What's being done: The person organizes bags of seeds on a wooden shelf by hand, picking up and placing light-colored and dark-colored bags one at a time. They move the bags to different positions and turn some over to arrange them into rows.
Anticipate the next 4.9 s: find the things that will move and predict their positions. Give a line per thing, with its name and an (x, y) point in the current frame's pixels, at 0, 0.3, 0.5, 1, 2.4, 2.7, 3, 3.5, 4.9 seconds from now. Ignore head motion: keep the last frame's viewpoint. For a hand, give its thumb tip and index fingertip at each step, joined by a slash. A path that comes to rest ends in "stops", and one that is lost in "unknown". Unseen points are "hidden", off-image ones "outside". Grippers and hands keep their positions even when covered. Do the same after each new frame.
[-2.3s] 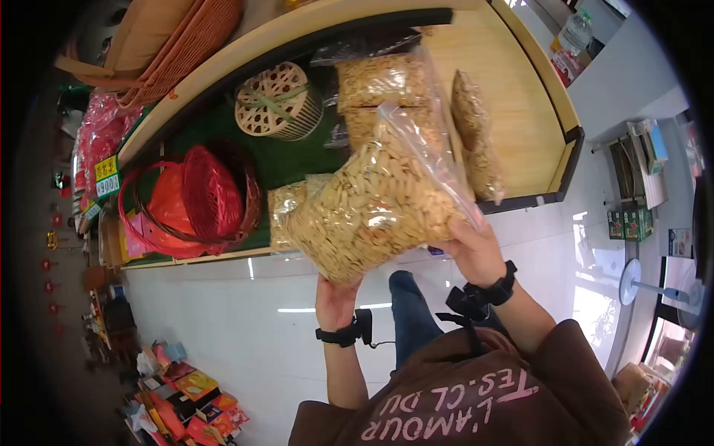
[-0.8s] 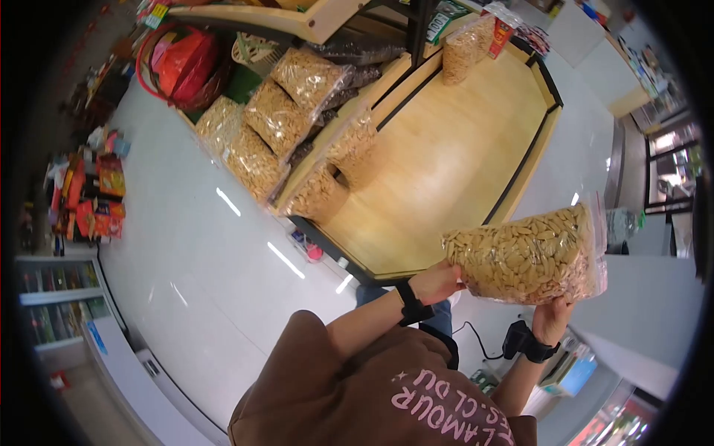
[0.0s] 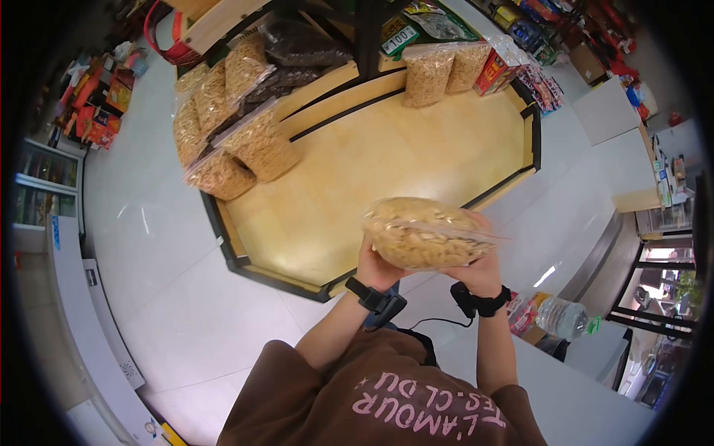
large clear bag of pale seeds: (426, 233) (427, 173) (414, 125) (380, 92) (376, 92) (378, 92) (378, 90) (377, 92) (390, 94)
left hand: (368, 224)/(408, 222) (391, 171)/(422, 169) (386, 135)/(408, 132) (373, 103)/(381, 104) (391, 109)/(371, 105) (391, 109)/(372, 104) (393, 108)/(374, 102) (393, 108)/(373, 105) (288, 267)/(290, 257)
right hand: (437, 272)/(461, 214) (453, 184)/(459, 138) (441, 125)/(444, 99) (403, 85)/(406, 64) (440, 88)/(447, 82) (421, 98)/(439, 98) (415, 96)/(438, 94) (421, 95)/(437, 93) (288, 257)/(284, 255)

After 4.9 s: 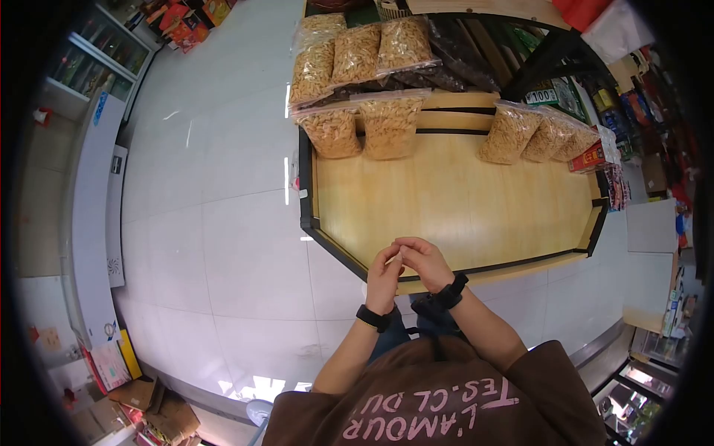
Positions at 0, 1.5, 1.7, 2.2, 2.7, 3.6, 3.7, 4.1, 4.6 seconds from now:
small zip bag of pale seeds with a label: (312, 72) (321, 77) (319, 76) (280, 55) (265, 74) (477, 125) (476, 122) (474, 117) (474, 115)
left hand: (399, 257)/(400, 248) (293, 101)/(294, 103) (293, 102)/(294, 103) (253, 72)/(254, 73) (241, 123)/(235, 85) (469, 123)/(462, 115) (467, 119)/(460, 112) (462, 114)/(459, 114) (457, 107)/(458, 114)
right hand: (403, 248)/(396, 243) (330, 104)/(335, 105) (329, 105)/(332, 104) (283, 47)/(285, 50) (296, 74)/(298, 79) (508, 123)/(505, 126) (503, 118)/(501, 121) (492, 114)/(494, 114) (463, 129)/(474, 111)

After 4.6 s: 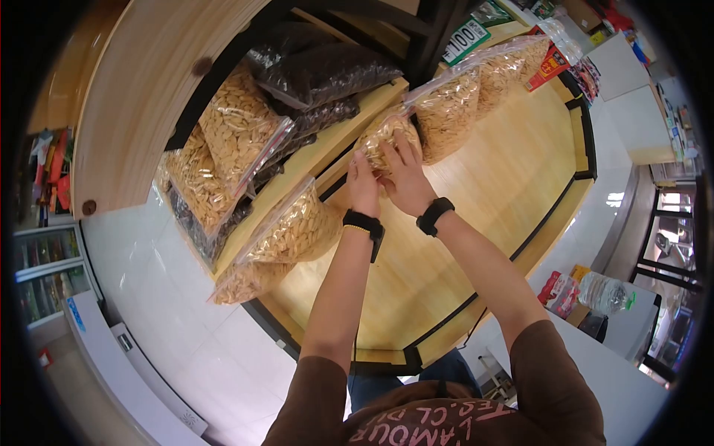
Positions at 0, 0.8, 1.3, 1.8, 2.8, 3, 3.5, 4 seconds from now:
zip bag of pale seeds: (242, 126) (242, 126) (242, 126) (238, 118) (405, 238) (428, 252) (370, 208) (358, 205)
left hand: (359, 151)/(367, 150) (213, 302)/(221, 275) (174, 237)/(190, 224) (211, 204)/(222, 199) (358, 325)/(357, 269) (401, 305)/(408, 281) (337, 227)/(360, 222) (277, 267)/(233, 242)
right hand: (385, 178)/(384, 142) (274, 215)/(288, 183) (244, 151)/(254, 155) (260, 134)/(271, 134) (484, 304)/(478, 255) (487, 279)/(477, 255) (400, 200)/(402, 199) (377, 215)/(400, 207)

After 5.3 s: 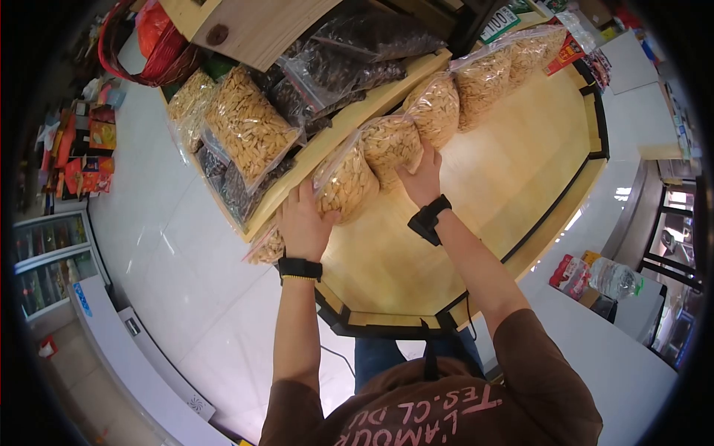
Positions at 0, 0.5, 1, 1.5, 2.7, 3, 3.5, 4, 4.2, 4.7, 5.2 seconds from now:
small zip bag of pale seeds with a label: (433, 109) (440, 106) (464, 127) (513, 208) (500, 199) (501, 201) (503, 203) (503, 201) (503, 200) (498, 203) (492, 209)
zip bag of pale seeds: (392, 145) (388, 149) (423, 170) (479, 253) (459, 242) (457, 243) (463, 245) (462, 242) (463, 242) (462, 241) (380, 244)
large clear bag of pale seeds: (344, 184) (354, 186) (357, 187) (427, 130) (438, 112) stops
clear bag of pale seeds: (268, 244) (268, 244) (268, 244) (268, 244) (268, 244) (301, 233) (368, 159) (391, 146) (381, 149) stops
left hand: (334, 213)/(310, 182) (356, 219)/(333, 194) (343, 192)/(338, 186) (428, 122)/(427, 114) (306, 252)/(278, 227) (276, 242)/(274, 235) (348, 156)/(346, 158) (373, 138)/(365, 133) (402, 170)/(371, 149) (458, 260)/(448, 238) (357, 264)/(352, 254)
right hand: (398, 166)/(426, 138) (394, 128)/(394, 121) (460, 164)/(455, 161) (504, 251)/(503, 245) (487, 236)/(488, 233) (486, 238)/(488, 235) (489, 241)/(492, 238) (488, 241)/(492, 235) (489, 242)/(492, 236) (485, 240)/(487, 236) (488, 246)/(492, 240)

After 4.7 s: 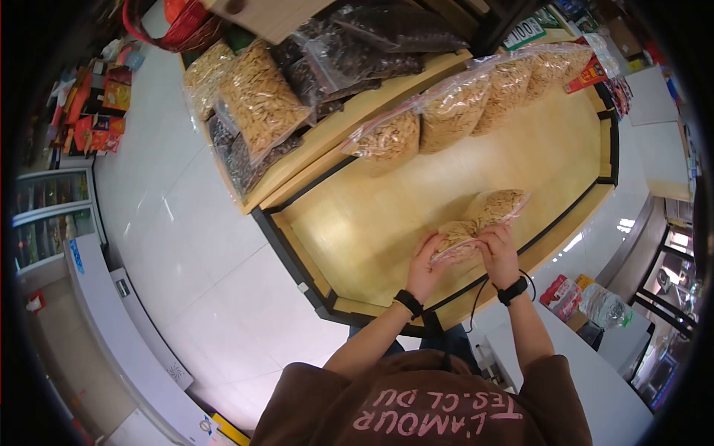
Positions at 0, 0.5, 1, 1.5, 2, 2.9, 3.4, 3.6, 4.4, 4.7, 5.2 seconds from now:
small zip bag of pale seeds with a label: (498, 209) (492, 214) (491, 213) (496, 215) (505, 219) (315, 239) (294, 223) (292, 224) (305, 213) (289, 202) (287, 207)
zip bag of pale seeds: (456, 241) (374, 232) (331, 179) (332, 175) (332, 175) (332, 175) (332, 175) (332, 175) (337, 182) (332, 179) (324, 182)
left hand: (450, 260)/(443, 236) (348, 248)/(345, 237) (303, 182)/(301, 173) (368, 230)/(336, 215) (506, 256)/(494, 217) (288, 261)/(283, 246) (274, 248)/(262, 231) (286, 251)/(257, 214) (301, 238)/(288, 205) (283, 218)/(270, 189) (284, 229)/(257, 196)
right hand: (479, 243)/(482, 240) (482, 250)/(486, 245) (480, 246)/(483, 243) (490, 241)/(495, 233) (529, 223)/(536, 195) (317, 250)/(321, 225) (301, 233)/(297, 206) (311, 222)/(301, 187) (328, 188)/(317, 178) (330, 183)/(316, 173) (332, 187)/(318, 162)

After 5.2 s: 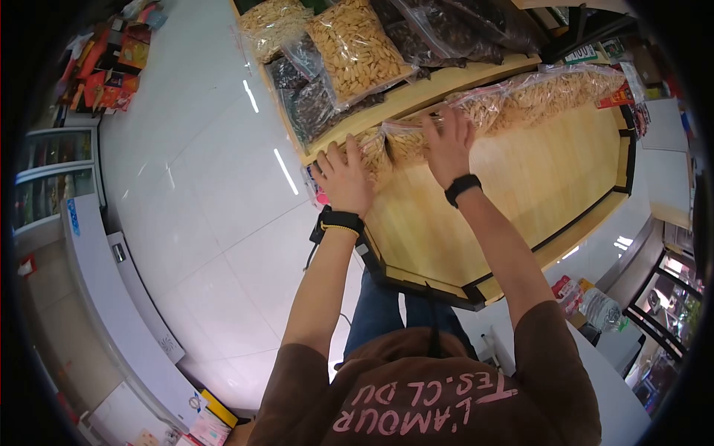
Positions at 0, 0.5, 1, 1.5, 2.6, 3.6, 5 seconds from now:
zip bag of golden seeds: (357, 49) (357, 49) (353, 40) (335, 44) (395, 224) (378, 200) (301, 128)
left hand: (366, 181)/(349, 138) (353, 182)/(348, 148) (331, 69)/(320, 63) (307, 66)/(303, 47) (373, 233)/(375, 222) (355, 214)/(350, 206) (252, 48)/(252, 49)
right hand: (429, 145)/(425, 117) (427, 156)/(436, 118) (387, 66)/(404, 46) (357, 48)/(368, 25) (417, 233)/(423, 214) (375, 217)/(411, 196) (228, 79)/(245, 72)

